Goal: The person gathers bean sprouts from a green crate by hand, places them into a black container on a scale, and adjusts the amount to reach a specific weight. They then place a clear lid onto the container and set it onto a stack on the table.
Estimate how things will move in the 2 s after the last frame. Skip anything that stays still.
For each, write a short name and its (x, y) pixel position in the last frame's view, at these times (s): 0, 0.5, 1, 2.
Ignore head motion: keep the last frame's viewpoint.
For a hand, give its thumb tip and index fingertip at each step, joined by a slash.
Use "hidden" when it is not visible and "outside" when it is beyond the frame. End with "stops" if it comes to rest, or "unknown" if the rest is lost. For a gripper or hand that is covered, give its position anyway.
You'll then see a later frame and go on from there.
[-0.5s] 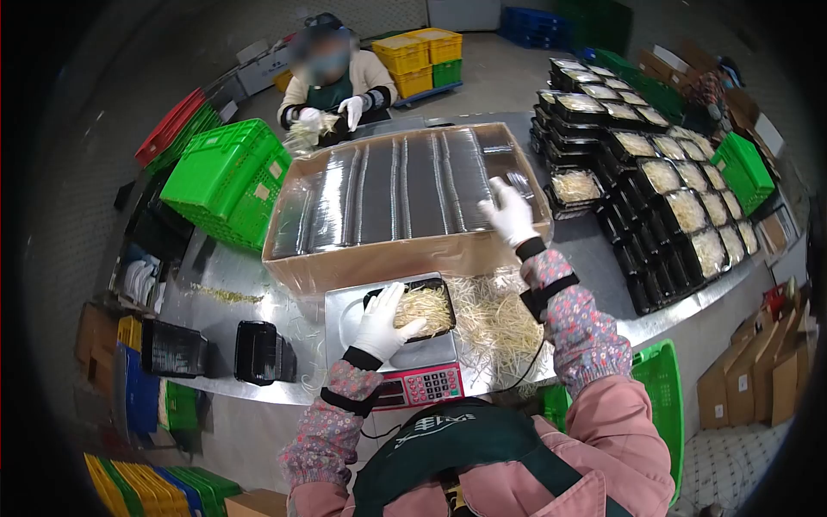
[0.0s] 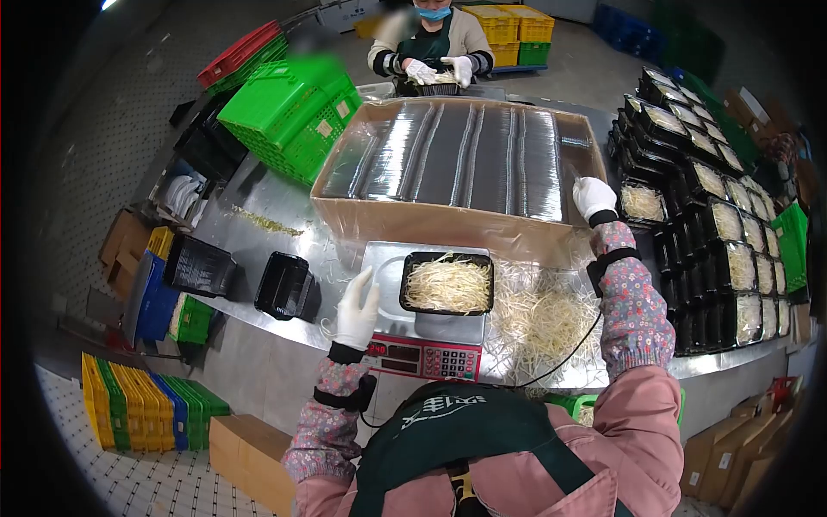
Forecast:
clear plastic lid: hidden (594, 181) (500, 207) (462, 266)
left hand: (376, 288)/(369, 270) (461, 279)/(459, 266) (384, 249)/(392, 230) (393, 266)/(419, 244)
right hand: (576, 184)/(582, 191) (630, 183)/(634, 165) (562, 226)/(562, 210) (514, 246)/(506, 235)

